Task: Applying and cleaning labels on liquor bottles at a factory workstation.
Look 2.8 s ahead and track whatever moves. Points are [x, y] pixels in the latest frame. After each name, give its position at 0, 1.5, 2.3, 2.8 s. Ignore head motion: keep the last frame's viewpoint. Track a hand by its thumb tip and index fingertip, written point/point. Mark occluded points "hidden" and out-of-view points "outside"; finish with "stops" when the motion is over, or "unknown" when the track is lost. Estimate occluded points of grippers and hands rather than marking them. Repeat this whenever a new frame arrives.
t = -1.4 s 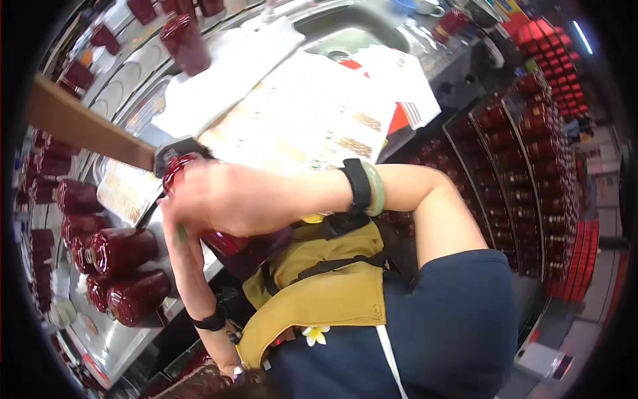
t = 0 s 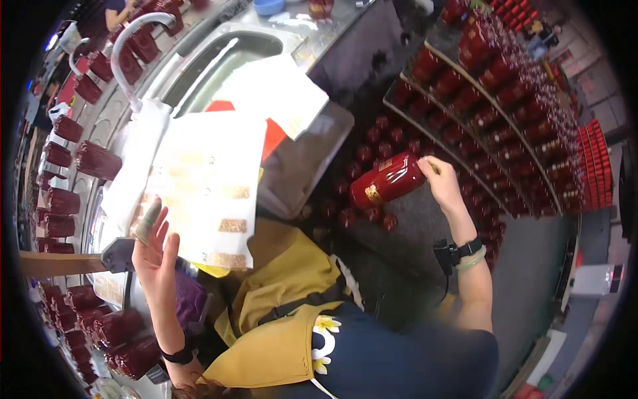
dark red liquor bottle: [138, 356] hidden [137, 358] [150, 371]
dark red liquor bottle: [98, 161] [98, 161] [98, 161] [100, 176]
left hand: [170, 234]/[152, 203] [119, 306]/[108, 299] [134, 345]/[137, 384] [138, 347]/[140, 364]
right hand: [419, 160]/[419, 164] [211, 54]/[207, 46] [138, 234]/[133, 234] [84, 176]/[82, 159]

